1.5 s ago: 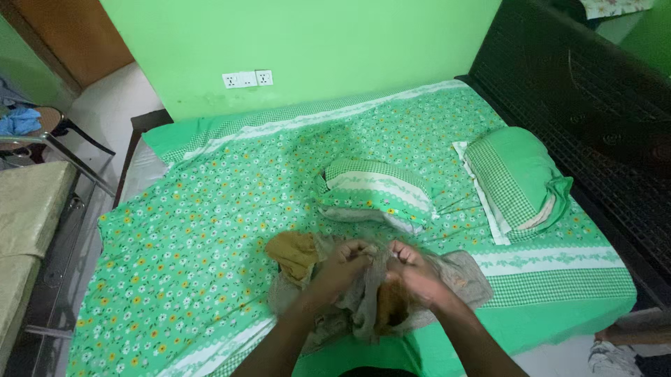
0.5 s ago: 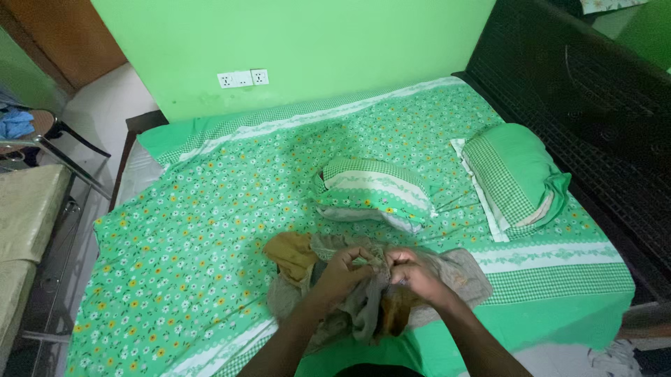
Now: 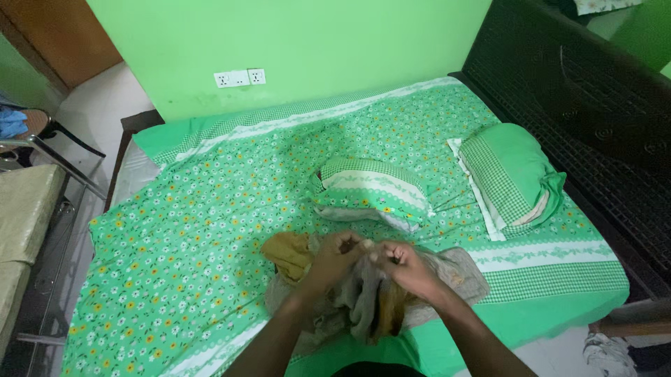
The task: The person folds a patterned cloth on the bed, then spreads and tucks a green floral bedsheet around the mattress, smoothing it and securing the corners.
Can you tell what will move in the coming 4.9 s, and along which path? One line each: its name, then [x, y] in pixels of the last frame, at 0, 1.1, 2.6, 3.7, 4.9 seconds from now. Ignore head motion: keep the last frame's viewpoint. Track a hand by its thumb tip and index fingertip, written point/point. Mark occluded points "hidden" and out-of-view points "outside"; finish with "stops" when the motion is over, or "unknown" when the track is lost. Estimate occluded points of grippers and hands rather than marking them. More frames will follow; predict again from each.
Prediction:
grey and mustard patterned cloth: [369, 293] [380, 275] [381, 264] [374, 274] hidden
left hand: [369, 247]/[366, 250] [379, 228]/[373, 212] [368, 259]/[362, 223] [341, 247]/[338, 245] [380, 237]/[379, 245]
right hand: [371, 256]/[382, 262] [402, 180]/[400, 188] [411, 175]/[411, 177] [407, 282]/[417, 271] [425, 244]/[429, 231]

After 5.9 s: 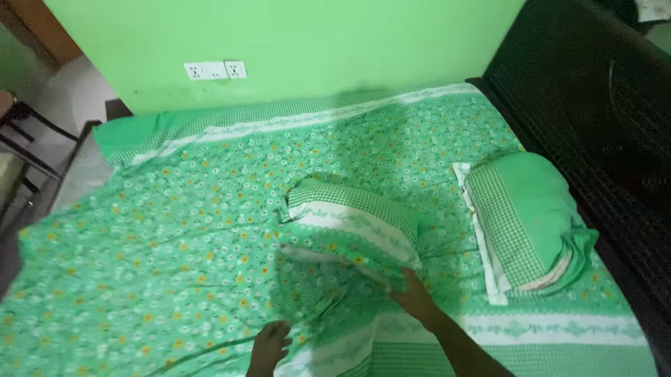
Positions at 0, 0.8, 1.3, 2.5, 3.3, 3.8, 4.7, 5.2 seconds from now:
green floral bedsheet: [246, 230] [246, 230] [227, 268] [219, 281] [177, 282] [162, 303] [160, 298] [176, 273]
green floral pillow with white stripe: [351, 228] [354, 210] [330, 213] [187, 218] stops
left hand: [287, 321]/[287, 324] [272, 343]/[258, 326] [229, 321]/[227, 315] outside/[167, 342] outside/[155, 342] outside/[69, 367] outside/[56, 341] [25, 334]/[25, 321]
right hand: [386, 289]/[401, 269] [369, 246]/[382, 206] [374, 246]/[388, 212] outside/[274, 331] outside outside outside outside

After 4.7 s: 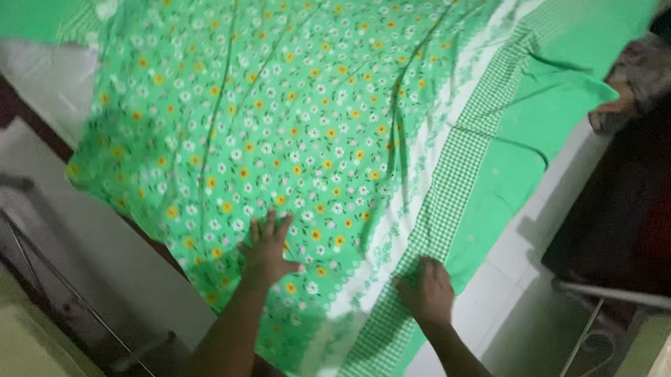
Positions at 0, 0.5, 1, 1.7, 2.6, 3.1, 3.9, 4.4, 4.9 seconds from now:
green floral bedsheet: [309, 147] [285, 120] [279, 138] [290, 120] [296, 173] [300, 152] [310, 149] [293, 156] [295, 189]
left hand: [301, 270]/[288, 215] [246, 237]/[227, 234] [195, 235]/[192, 231] [221, 243]/[205, 244] [222, 242]/[205, 241] [210, 191]/[186, 195] [193, 192]/[177, 193] [252, 238]/[254, 218] [299, 291]/[303, 279]
right hand: [397, 285]/[424, 260] [399, 302]/[402, 298] [414, 333]/[426, 340] [431, 370]/outside [463, 338]/[454, 339] [461, 365]/[457, 364] [484, 370]/[480, 376] [469, 342]/[486, 350] [458, 351]/[479, 359]

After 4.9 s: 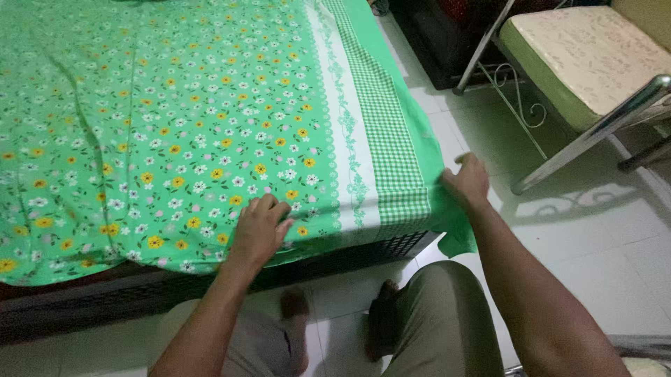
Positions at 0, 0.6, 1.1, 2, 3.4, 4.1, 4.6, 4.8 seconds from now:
green floral bedsheet: [210, 126] [203, 112] [200, 102] [182, 120] [142, 128] [87, 125] [98, 123] [104, 125]
left hand: [291, 222]/[285, 209] [284, 231]/[282, 229] [286, 232]/[285, 228] [286, 241]/[285, 238] outside outside outside outside
right hand: [444, 171]/[460, 162] [443, 162]/[461, 153] [463, 150]/[466, 164] [457, 167]/[467, 171] [147, 203]/[154, 177] [63, 213]/[79, 184] outside outside

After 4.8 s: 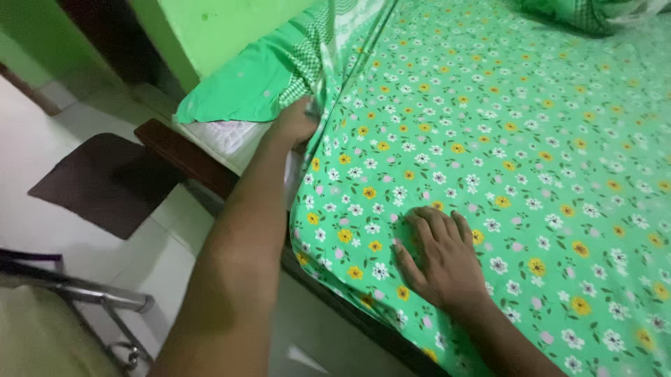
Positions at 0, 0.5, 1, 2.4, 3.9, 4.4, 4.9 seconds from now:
green floral bedsheet: [488, 162] [465, 155] [449, 157] [500, 140] [613, 196] [644, 212] [626, 208]
left hand: [317, 121]/[305, 96] [177, 127]/[166, 135] [231, 140]/[221, 138] [194, 165]/[181, 164] [626, 375]/[630, 351] outside/[617, 373] outside
right hand: [396, 247]/[408, 218] [402, 248]/[413, 219] [406, 251]/[417, 220] [411, 285]/[396, 259] outside outside outside

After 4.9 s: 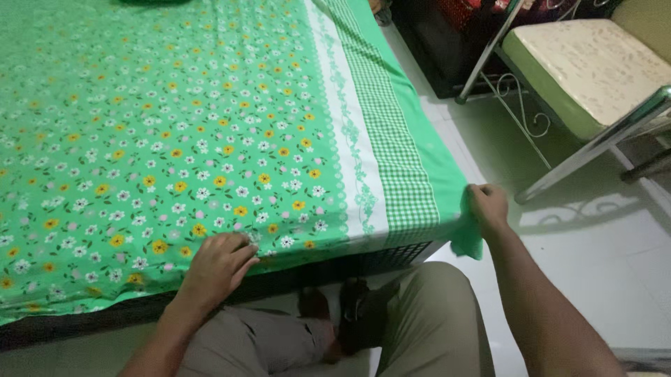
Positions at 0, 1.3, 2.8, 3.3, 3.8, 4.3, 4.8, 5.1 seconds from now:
green floral bedsheet: [210, 136] [184, 160] [220, 159] [229, 152] [227, 152] [224, 153] stops
left hand: [255, 262]/[253, 249] [333, 238]/[327, 221] [349, 233]/[349, 219] [343, 230]/[350, 218] [313, 226]/[318, 218] [313, 230]/[318, 225] [321, 219]/[324, 211] [321, 225]/[324, 217]
right hand: [471, 189]/[470, 195] [384, 237]/[391, 226] [453, 168]/[453, 176] [446, 153]/[455, 153] [437, 201]/[454, 196] [436, 195]/[449, 202] [462, 179]/[470, 187] [470, 200]/[480, 183]

